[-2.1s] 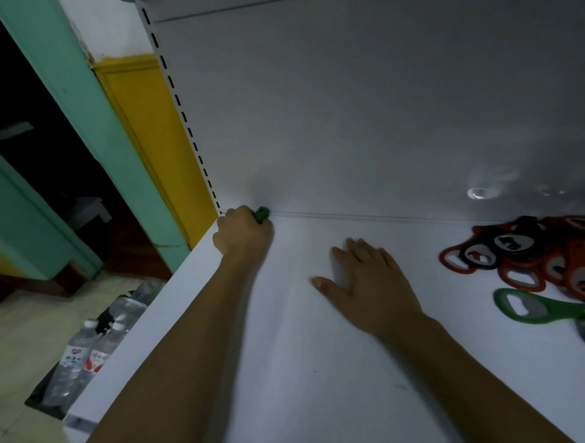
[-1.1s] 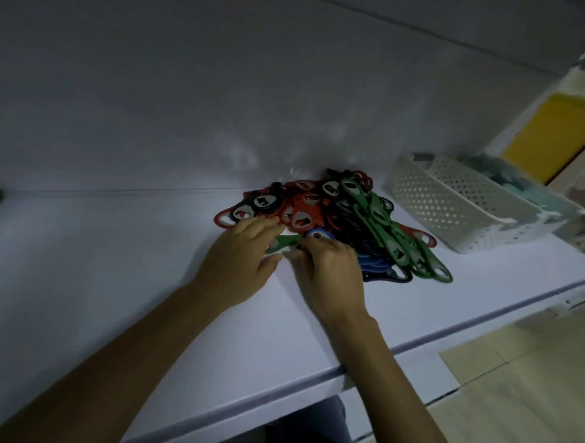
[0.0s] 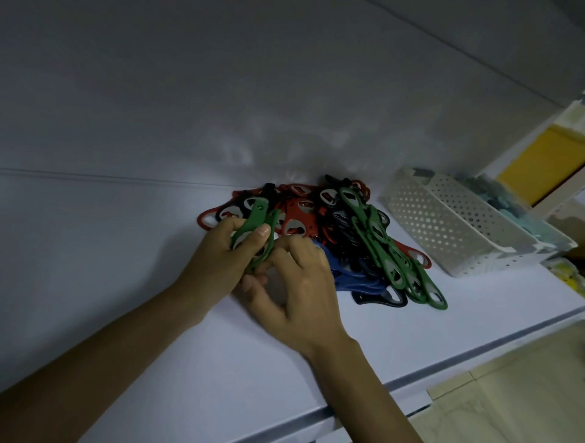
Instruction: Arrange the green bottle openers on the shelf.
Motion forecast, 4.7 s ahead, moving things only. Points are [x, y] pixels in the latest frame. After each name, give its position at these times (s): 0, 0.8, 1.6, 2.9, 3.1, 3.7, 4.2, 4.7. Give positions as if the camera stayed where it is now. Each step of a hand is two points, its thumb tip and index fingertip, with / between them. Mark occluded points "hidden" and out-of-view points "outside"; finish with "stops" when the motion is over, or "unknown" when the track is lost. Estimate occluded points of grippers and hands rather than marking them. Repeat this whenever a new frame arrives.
stack of green bottle openers: [256, 231] [232, 224] [230, 222] [230, 219] [247, 223] [235, 220] [224, 221] [239, 230]
left hand: [267, 224]/[267, 228] [237, 208]/[257, 208] [229, 207]/[245, 202] [219, 196]/[243, 203] [256, 221]/[262, 209] [224, 197]/[248, 199] [212, 189]/[244, 198] [251, 222]/[253, 208]
right hand: [252, 271]/[266, 273] [334, 205]/[331, 198] [302, 201]/[300, 183] [304, 187]/[298, 211] [262, 208]/[266, 201] [256, 234]/[270, 233] [282, 194]/[281, 197] [252, 225]/[252, 202]

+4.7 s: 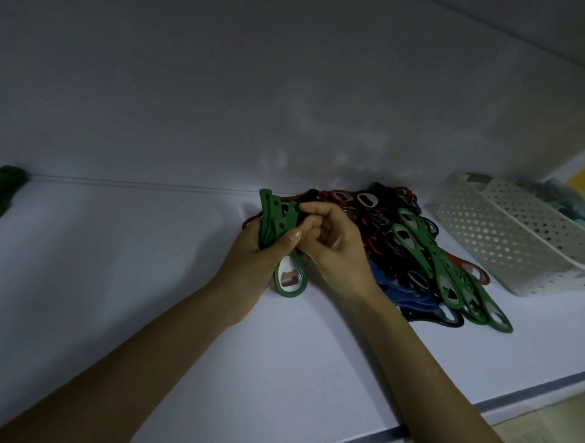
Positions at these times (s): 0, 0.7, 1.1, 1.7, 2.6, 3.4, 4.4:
stack of green bottle openers: [282, 237] [302, 242] [303, 244] [303, 251] [254, 243] outside outside
left hand: [297, 232]/[297, 217] [307, 259]/[308, 235] [305, 258]/[301, 242] [307, 264]/[306, 251] [271, 251]/[256, 211] [24, 204]/[24, 180] outside
right hand: [297, 234]/[297, 211] [273, 233]/[272, 210] [269, 235]/[271, 206] [270, 236]/[260, 224] [250, 190]/[236, 210] [45, 195]/[49, 179] [9, 208]/outside

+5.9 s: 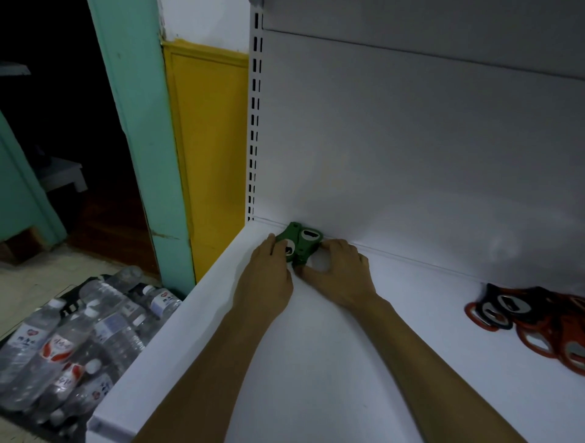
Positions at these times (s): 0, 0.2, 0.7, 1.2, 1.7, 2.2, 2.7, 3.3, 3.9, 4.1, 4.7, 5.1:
left hand: [283, 261]/[282, 232] [284, 261]/[281, 231] [288, 263]/[282, 234] [287, 263]/[284, 234] [286, 263]/[284, 233] [334, 278]/[333, 236] outside outside outside outside outside outside
right hand: [294, 265]/[315, 243] [296, 261]/[315, 248] [298, 257]/[315, 245] [302, 250]/[312, 250] [308, 257]/[315, 259] [348, 290]/[354, 256] outside outside outside outside outside outside

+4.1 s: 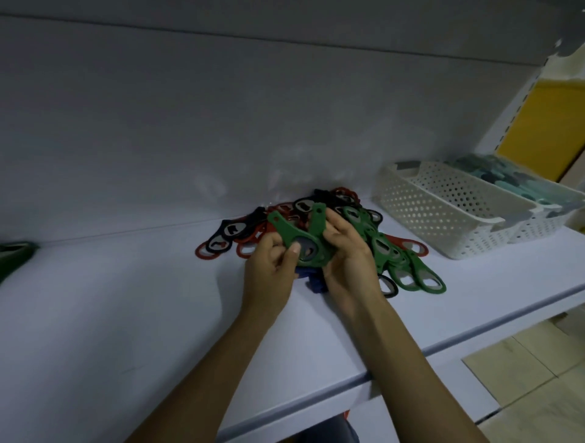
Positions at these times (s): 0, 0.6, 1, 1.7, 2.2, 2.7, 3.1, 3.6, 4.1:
stack of green bottle openers: [303, 239] [291, 237] [287, 241] [320, 245] [312, 252] [314, 263] [309, 251] [302, 236] [306, 248]
left hand: [295, 246]/[293, 250] [291, 249]/[290, 242] [288, 246]/[284, 240] [306, 260]/[317, 237] [320, 272]/[317, 251] [320, 269]/[321, 264] [318, 255]/[317, 268] [296, 239]/[308, 252] [303, 234]/[307, 246]
right hand: [323, 233]/[321, 211] [344, 251]/[346, 230] [343, 231]/[352, 221] [304, 237]/[311, 234] [306, 239]/[307, 242] [316, 229]/[302, 221] [363, 236]/[363, 233] [392, 221]/[382, 220] [347, 221]/[332, 229]

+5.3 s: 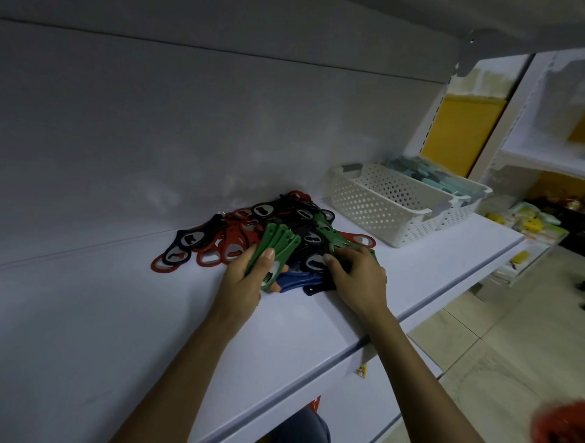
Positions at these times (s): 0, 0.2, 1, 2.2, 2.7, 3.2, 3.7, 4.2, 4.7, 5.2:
stack of green bottle openers: [274, 251] [273, 250] [283, 261] [103, 291] [76, 286] [6, 309] outside outside outside outside
left hand: [271, 251]/[284, 248] [268, 248]/[280, 247] [295, 276]/[291, 255] [106, 330]/[105, 304] [63, 311]/[78, 298] outside outside outside outside outside
right hand: [329, 255]/[332, 263] [313, 258]/[325, 254] [311, 246]/[305, 260] [51, 296]/[42, 292] [37, 304]/[49, 300] [14, 314]/[7, 304] outside outside outside outside

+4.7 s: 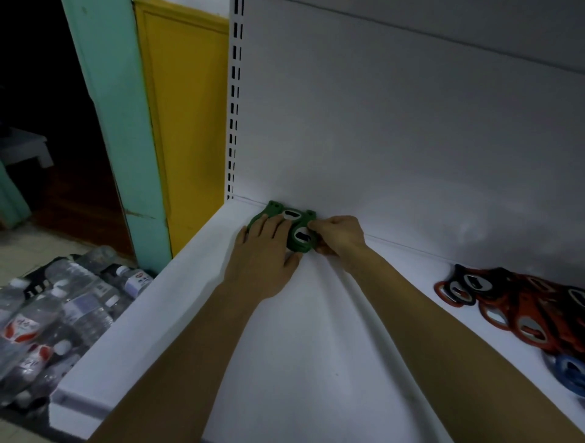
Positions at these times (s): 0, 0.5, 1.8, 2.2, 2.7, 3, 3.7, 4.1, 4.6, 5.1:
left hand: [299, 247]/[290, 213] [300, 250]/[281, 208] outside outside outside outside outside outside outside outside
right hand: [308, 226]/[313, 233] [309, 221]/[311, 231] outside outside outside outside outside outside outside outside

